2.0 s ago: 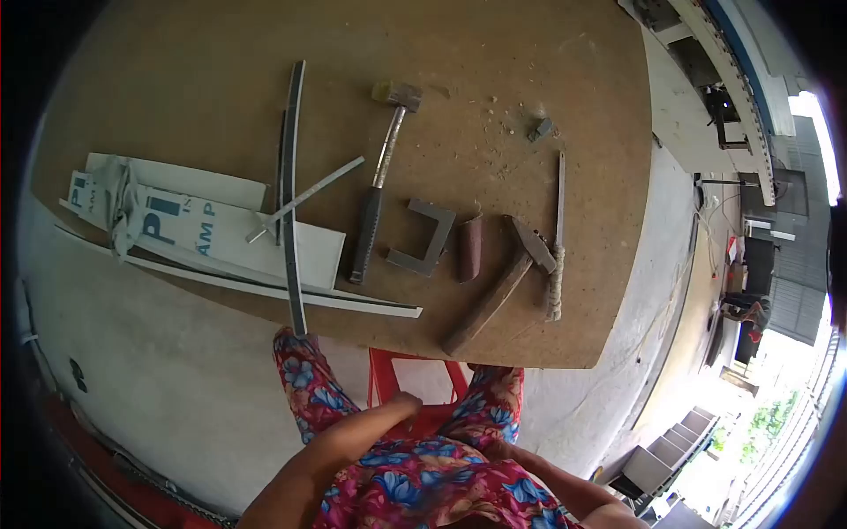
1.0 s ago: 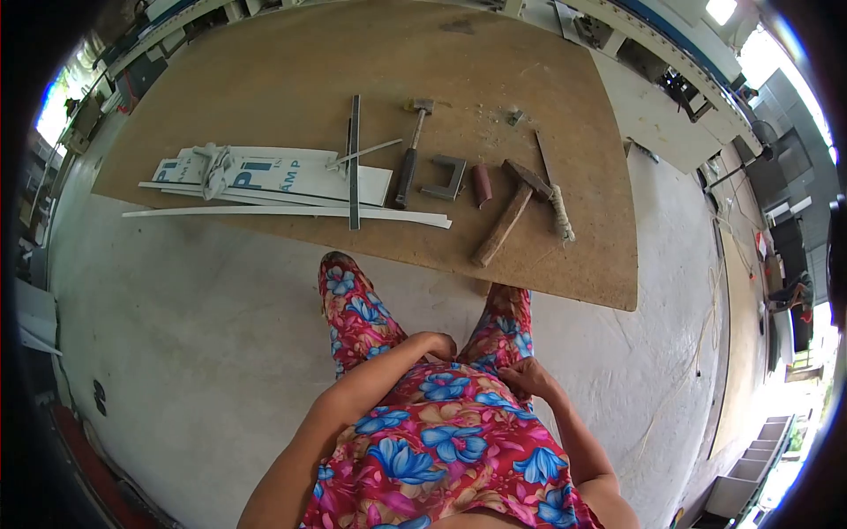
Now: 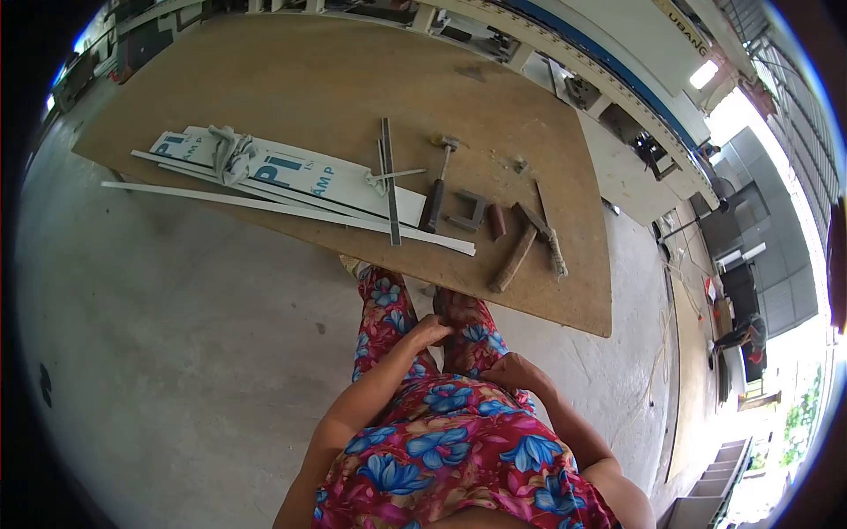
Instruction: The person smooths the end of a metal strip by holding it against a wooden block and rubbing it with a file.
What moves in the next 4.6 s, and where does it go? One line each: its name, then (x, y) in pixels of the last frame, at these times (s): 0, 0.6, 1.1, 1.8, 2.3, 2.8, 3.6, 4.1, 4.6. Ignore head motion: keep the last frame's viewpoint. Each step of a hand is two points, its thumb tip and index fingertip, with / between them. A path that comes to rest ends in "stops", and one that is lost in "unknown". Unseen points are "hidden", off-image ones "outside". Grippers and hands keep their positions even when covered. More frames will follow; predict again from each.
long dark metal strip: (390, 181) (390, 181) (390, 181) (390, 181) (386, 180) (399, 179) (468, 207) (484, 216) (477, 223)
gray U-shaped metal piece: (474, 212) (474, 212) (474, 212) (474, 212) (474, 212) (474, 212) (497, 208) (503, 247) (492, 243)
left hand: (458, 331)/(456, 332) (461, 321)/(459, 322) (635, 302)/(655, 303) (599, 219)/(588, 218) (397, 212)/(381, 204) (395, 212)/(396, 211) (450, 238)/(453, 237) (473, 265)/(468, 253) (475, 264)/(469, 257)
right hand: (483, 376)/(499, 386) (492, 367)/(505, 380) (497, 363)/(509, 377) (515, 356)/(524, 374) (528, 309)/(526, 316) (486, 243)/(490, 229) (493, 231)/(512, 190) (503, 274)/(515, 224) (489, 264)/(506, 216)

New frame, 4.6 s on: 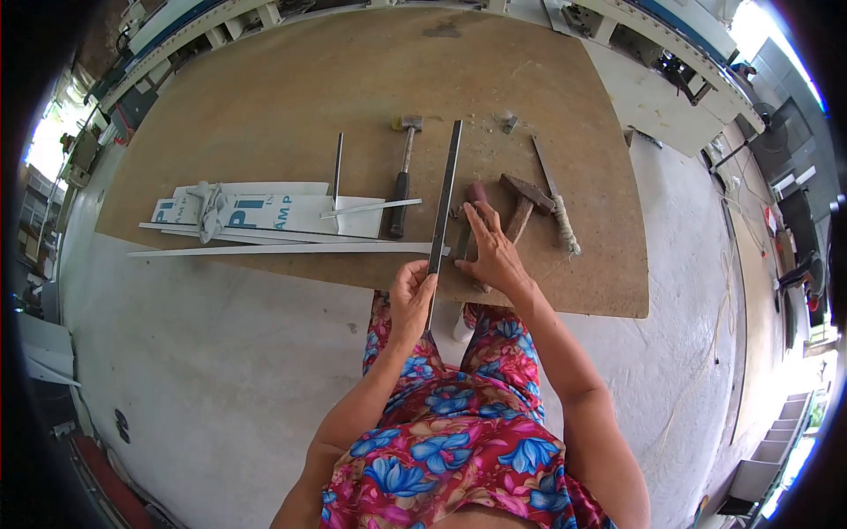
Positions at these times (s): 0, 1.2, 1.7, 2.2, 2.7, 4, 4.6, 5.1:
long dark metal strip: (442, 218) (462, 216) (444, 243) (426, 280) (423, 292) (373, 237) (366, 200) (372, 184)
left hand: (436, 274)/(430, 265) (446, 267)/(446, 255) (424, 305)/(423, 290) (394, 352)/(394, 336) (386, 368)/(386, 354) (337, 261)/(346, 240) (325, 208)/(335, 192) (335, 188)/(348, 174)
right hand: (464, 265)/(471, 204) (464, 264)/(488, 205) (466, 264)/(494, 203) (466, 264)/(491, 201) (466, 266)/(491, 200) (468, 264)/(487, 200) stops

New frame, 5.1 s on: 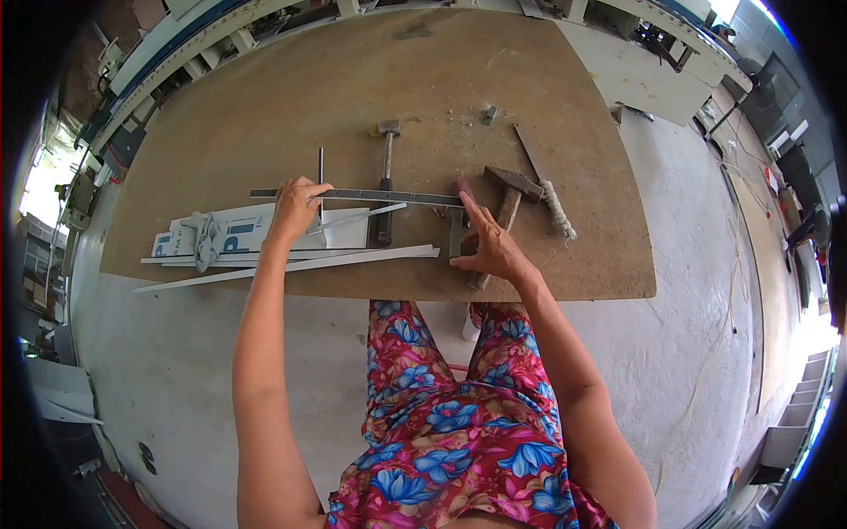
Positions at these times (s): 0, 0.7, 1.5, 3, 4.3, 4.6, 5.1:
left hand: (317, 203)/(328, 187) (339, 202)/(334, 179) (412, 203)/(414, 202) (408, 196)/(406, 203) stops

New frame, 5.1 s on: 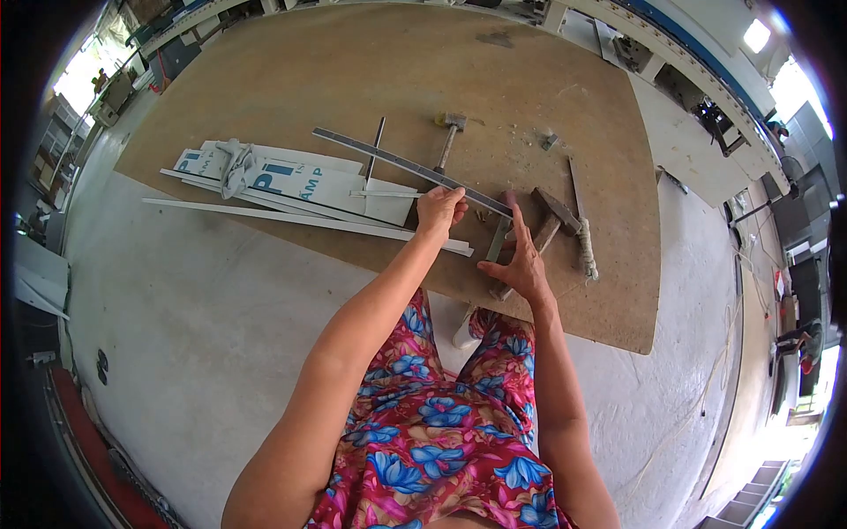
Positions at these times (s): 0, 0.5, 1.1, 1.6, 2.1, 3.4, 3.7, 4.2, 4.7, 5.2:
long dark metal strip: (414, 168) (415, 170) (416, 172) (407, 166) (393, 156) (394, 200) (394, 202) (401, 204) (399, 207) (438, 212)
gray U-shaped metal piece: (498, 241) (497, 240) (498, 239) (498, 237) (560, 238) (621, 293) stops
wooden-handled hammer: (544, 235) (544, 235) (544, 235) (544, 235) (544, 235) (540, 239) (541, 221) (531, 168) stops
short red-handled tool: (508, 198) (508, 198) (508, 198) (508, 198) (508, 198) (508, 198) (508, 198) (508, 198) (475, 174) (471, 175)
left hand: (462, 189)/(460, 192) (461, 189)/(459, 194) (461, 190)/(458, 195) (451, 182)/(448, 187) (429, 185)/(431, 190) (436, 224)/(434, 229) (434, 225)/(433, 233) (440, 228)/(439, 232) (440, 229)/(440, 234) (502, 236)/(502, 243)
right hand: (482, 268)/(518, 204) (482, 268)/(518, 203) (483, 266)/(517, 203) (483, 266)/(518, 205) (541, 259)/(581, 216) (504, 270)/(550, 239) (514, 251)/(546, 220) (523, 193)/(542, 170) (494, 189)/(507, 174) (592, 247)/(599, 243)

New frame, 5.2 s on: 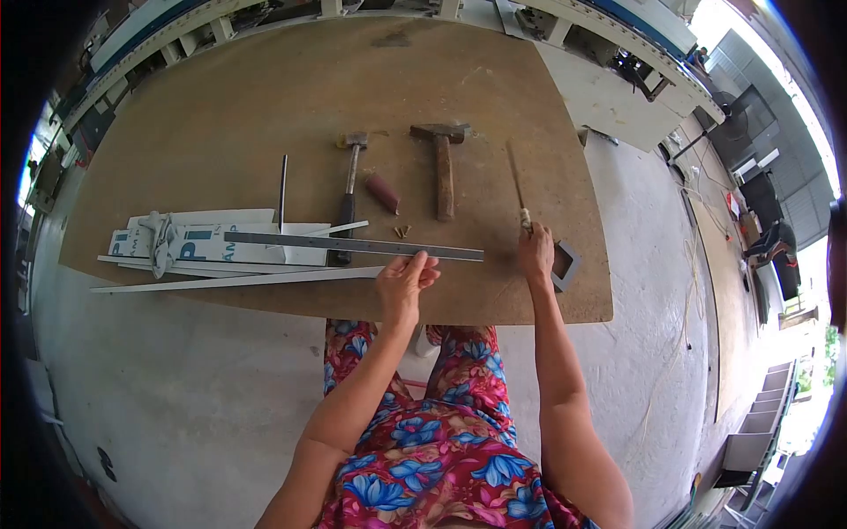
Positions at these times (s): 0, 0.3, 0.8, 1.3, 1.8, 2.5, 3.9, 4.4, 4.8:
long dark metal strip: (352, 245) (416, 236) (441, 235) (445, 240) (459, 274) (460, 275) (463, 265) stops
thin file with cloth-wrapped handle: (523, 208) (543, 247) (522, 282) (520, 287) (534, 296) (528, 301) (525, 287) (522, 280) (524, 280)
left hand: (423, 252)/(425, 258) (481, 248)/(481, 255) (495, 255)/(494, 258) (480, 255)/(488, 241) (499, 270)/(505, 258) (499, 272)/(503, 261) (504, 264)/(508, 260) stops
right hand: (525, 232)/(532, 226) (537, 290)/(540, 277) (519, 326)/(527, 303) (513, 340)/(526, 308) (525, 346)/(536, 319) (527, 347)/(535, 323) (527, 331)/(532, 304) stops

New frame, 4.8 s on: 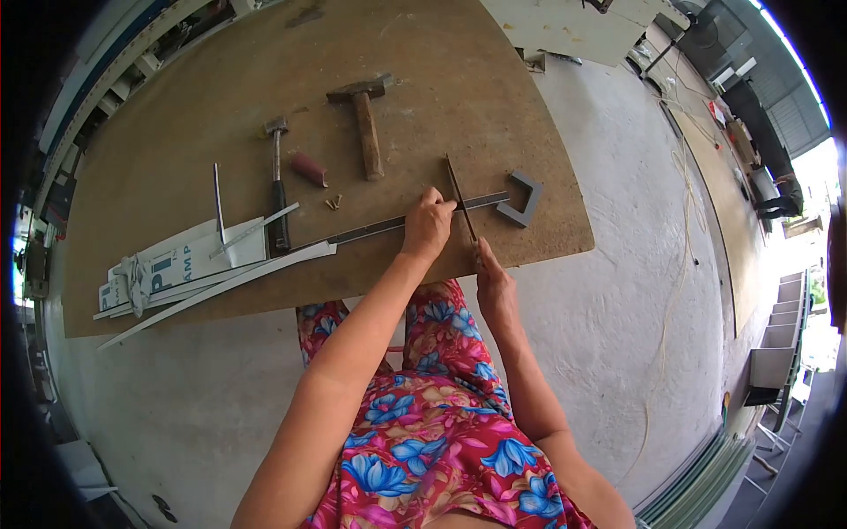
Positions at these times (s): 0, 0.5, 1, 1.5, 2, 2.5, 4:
long dark metal strip: (404, 221) (403, 221) (406, 245) (405, 245) (391, 212) (372, 191) (342, 196)
thin file with cloth-wrapped handle: (470, 224) (476, 240) (474, 237) (478, 250) (452, 195) (429, 155) (387, 147)
left hand: (452, 209)/(452, 210) (452, 211)/(453, 211) (458, 236)/(460, 232) (460, 232)/(459, 234) (437, 197)/(440, 189) (413, 161)/(415, 158) (374, 160)/(371, 150)
right hand: (485, 273)/(485, 244) (490, 285)/(490, 257) (487, 286)/(488, 260) (490, 292)/(490, 265) (471, 241)/(468, 214) (456, 201)/(450, 177) (421, 179)/(410, 158)

